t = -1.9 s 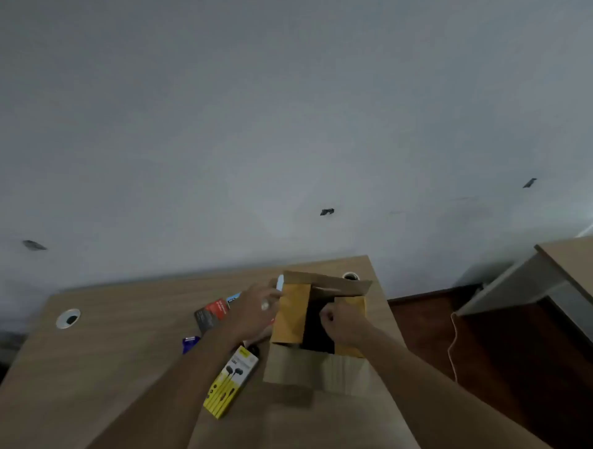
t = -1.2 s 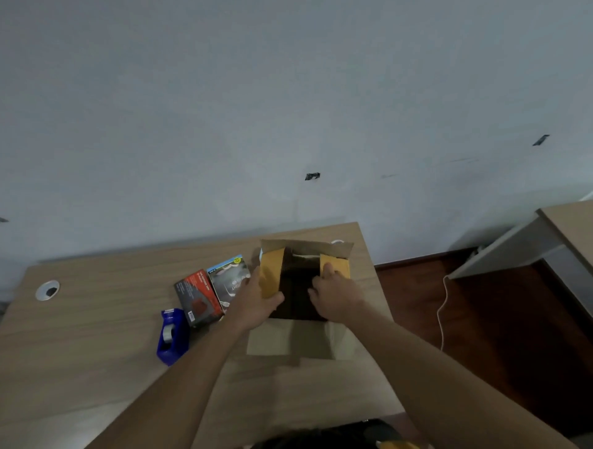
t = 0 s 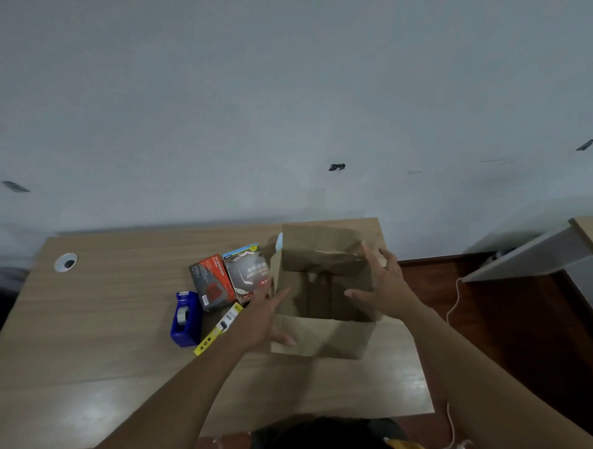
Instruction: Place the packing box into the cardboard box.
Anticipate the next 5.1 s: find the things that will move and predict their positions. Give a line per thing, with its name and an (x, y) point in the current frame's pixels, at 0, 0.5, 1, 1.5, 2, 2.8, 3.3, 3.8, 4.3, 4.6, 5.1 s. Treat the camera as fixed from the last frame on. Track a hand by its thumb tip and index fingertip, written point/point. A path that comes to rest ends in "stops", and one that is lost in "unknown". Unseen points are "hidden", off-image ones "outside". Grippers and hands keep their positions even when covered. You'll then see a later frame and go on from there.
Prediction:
brown cardboard box: (324, 296) (331, 309) stops
red and grey product box: (212, 282) (212, 282) (212, 282) (202, 278) (210, 277) (207, 261) (227, 258) (262, 328) (287, 313) (292, 290) (305, 289)
grey product box with blue top edge: (247, 273) (247, 273) (247, 273) (226, 267) (235, 261) (222, 231) (258, 204) (346, 259) (359, 281) (360, 291) (348, 282)
left hand: (297, 347)/(290, 283) (300, 355)/(296, 308) (238, 293)/(232, 267) (201, 291)/(187, 265) (212, 297)/(192, 255) (213, 290)/(196, 249) (225, 298)/(215, 251) (245, 369)/(245, 318) (274, 352)/(271, 304) (281, 328)/(275, 283) (297, 324)/(294, 271)
right hand: (344, 293)/(363, 244) (340, 292)/(369, 270) (297, 255)/(308, 236) (223, 271)/(243, 242) (221, 279)/(249, 245) (207, 243)/(239, 210) (243, 213)/(281, 181) (328, 260)/(374, 233) (340, 280)/(390, 254) (342, 291)/(392, 261) (329, 286)/(373, 256)

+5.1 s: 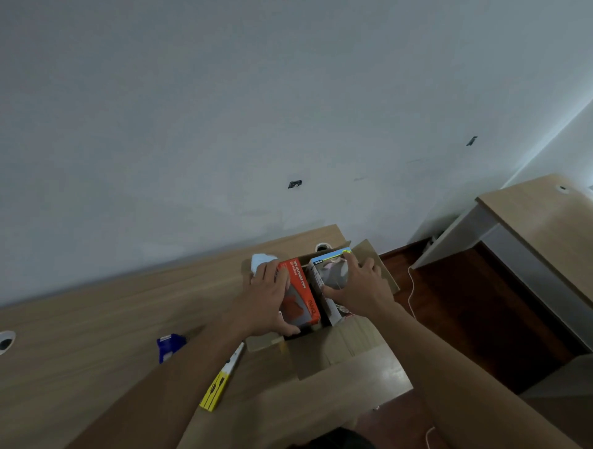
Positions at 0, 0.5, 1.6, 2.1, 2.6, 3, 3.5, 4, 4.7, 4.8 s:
brown cardboard box: (326, 307) (326, 307) (328, 305) (324, 311) (322, 316) (327, 306) (326, 309) (327, 311) (338, 338) (337, 337)
red and grey product box: (296, 296) (306, 298) (302, 309) stops
grey product box with blue top edge: (334, 280) (332, 280) (339, 295) stops
yellow and white earphone box: (221, 378) (221, 378) (221, 378) (224, 355) (226, 353) (218, 315) (283, 292) (332, 303) (326, 320) (326, 320)
left hand: (300, 328)/(284, 281) (313, 330)/(294, 275) (316, 337)/(288, 293) (247, 356)/(222, 336) (233, 381)/(207, 349) (227, 344)/(210, 320) (284, 319)/(271, 284) (313, 321)/(321, 289) (293, 280)/(297, 282) (278, 280)/(282, 281)
right hand: (320, 286)/(349, 252) (317, 289)/(344, 253) (366, 298)/(357, 259) (360, 302)/(356, 265) (357, 306)/(355, 274) (352, 288)/(342, 251) (339, 277)/(338, 257) (353, 274)/(342, 258) (352, 290)/(344, 279) (351, 288)/(345, 281)

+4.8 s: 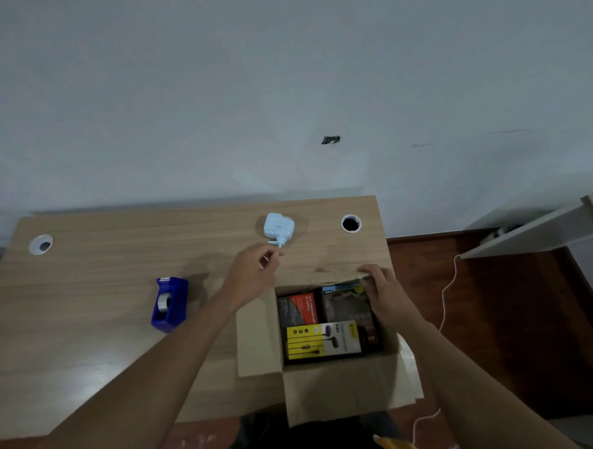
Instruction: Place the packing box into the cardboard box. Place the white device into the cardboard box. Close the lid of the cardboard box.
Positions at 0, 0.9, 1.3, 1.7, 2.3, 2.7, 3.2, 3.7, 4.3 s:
brown cardboard box: (332, 329) (324, 315) (323, 318) (318, 313) (305, 306) (304, 303) (303, 303) (279, 294) (268, 296)
small white device: (279, 228) (283, 224) (279, 232) (281, 209) (288, 267) (294, 283) (291, 283) (262, 280) (243, 291)
left hand: (277, 255)/(282, 257) (293, 242)/(283, 214) (290, 246)/(278, 226) (290, 224)/(274, 200) (292, 274)/(289, 247) (305, 286)/(289, 267) (302, 288)/(276, 271) (260, 272)/(250, 263) (198, 279)/(168, 268)
right hand: (363, 282)/(358, 271) (363, 266)/(360, 261) (362, 268)/(360, 261) (360, 264)/(360, 260) (347, 263)/(351, 247) (349, 271)/(361, 253) (351, 277)/(362, 258) (322, 262)/(339, 245) (341, 244)/(337, 253)

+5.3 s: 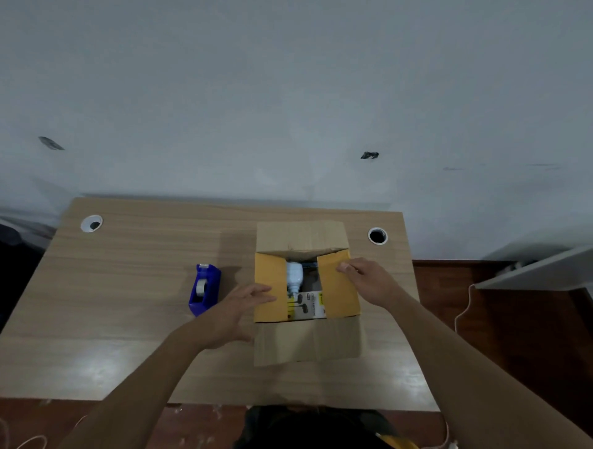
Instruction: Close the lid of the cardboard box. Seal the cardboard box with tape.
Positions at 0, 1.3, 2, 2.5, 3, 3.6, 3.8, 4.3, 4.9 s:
brown cardboard box: (306, 290) (306, 287) (304, 287) (301, 294) (293, 290) (270, 283) stops
blue tape dispenser: (205, 289) (205, 289) (207, 289) (208, 288) (206, 275) (218, 266) (221, 269) (229, 269) (235, 265)
left hand: (256, 341)/(277, 298) (243, 237)/(262, 240) (199, 279)/(196, 288) (208, 301)/(191, 297) (188, 288)/(187, 270) (193, 279)/(197, 255) (195, 280)/(201, 258) (196, 281)/(206, 256) (205, 274)/(204, 254)
right hand: (343, 261)/(345, 275) (328, 296)/(364, 243) (328, 297)/(341, 263) (321, 310)/(341, 278) (311, 304)/(331, 271) (287, 301)/(306, 266) (290, 298)/(305, 269) (227, 259)/(227, 259) (239, 260)/(244, 263)

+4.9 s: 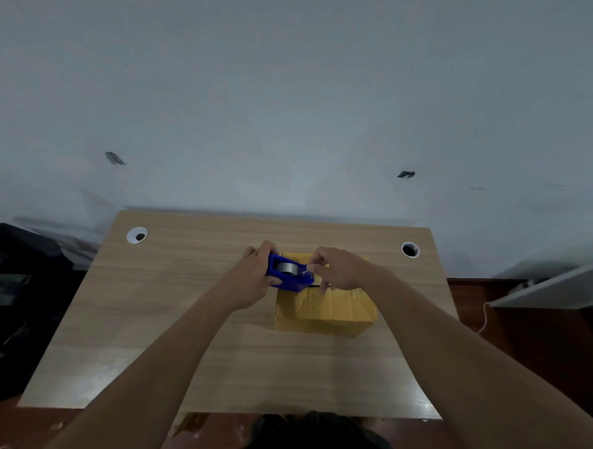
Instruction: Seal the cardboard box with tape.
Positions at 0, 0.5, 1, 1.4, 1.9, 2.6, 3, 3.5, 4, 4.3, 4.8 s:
blue tape dispenser: (290, 273) (302, 267) (295, 267) (298, 268) (300, 270) (305, 271) (304, 270) (304, 270) (307, 268) (306, 270) (305, 274)
left hand: (276, 278)/(276, 259) (289, 272)/(291, 250) (278, 271)/(288, 250) (281, 272)/(292, 255) (281, 274)/(293, 257) (285, 274)/(299, 256) (285, 275)/(298, 257) (285, 274)/(298, 256) (288, 271)/(302, 253) (288, 272)/(301, 255) (287, 277)/(300, 259)
right hand: (309, 265)/(311, 268) (328, 264)/(331, 274) (390, 275)/(391, 285) (388, 284)/(385, 282) (389, 277)/(393, 284) (378, 284)/(380, 288) (374, 285)/(380, 284) (372, 291)/(378, 292) (364, 292)/(378, 293) (365, 287)/(374, 266) (351, 297)/(371, 266)

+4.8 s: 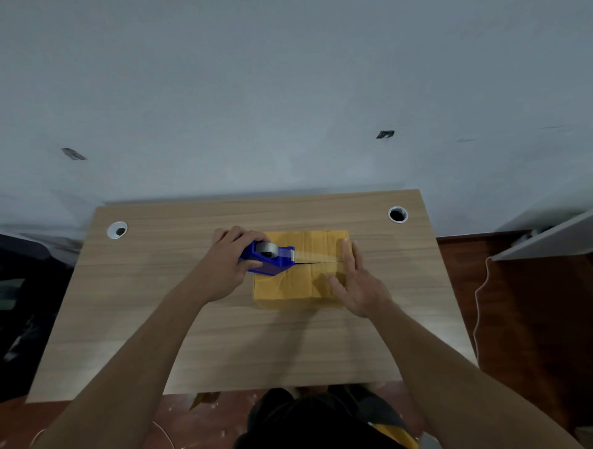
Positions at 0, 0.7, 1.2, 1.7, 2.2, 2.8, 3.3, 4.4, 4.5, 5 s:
brown cardboard box: (303, 268) (301, 267) (298, 268) (295, 267) (293, 267) stops
blue tape dispenser: (269, 256) (259, 260) (237, 258) (207, 263) (213, 270) (215, 273) (214, 274) (209, 269) (210, 269) (201, 259)
left hand: (255, 261)/(265, 241) (244, 265)/(256, 243) (222, 263)/(232, 240) (192, 267)/(200, 246) (201, 274)/(209, 256) (205, 277)/(210, 259) (203, 279)/(209, 260) (201, 278)/(205, 258) (202, 278)/(205, 258) (192, 269)/(189, 240)
right hand: (326, 273)/(346, 239) (317, 276)/(343, 240) (314, 276)/(341, 240) (313, 276)/(340, 240) (314, 273)/(339, 239) (298, 273)/(317, 243) (247, 277)/(264, 244) (235, 279)/(242, 246) (234, 279)/(242, 247) (231, 281)/(241, 248)

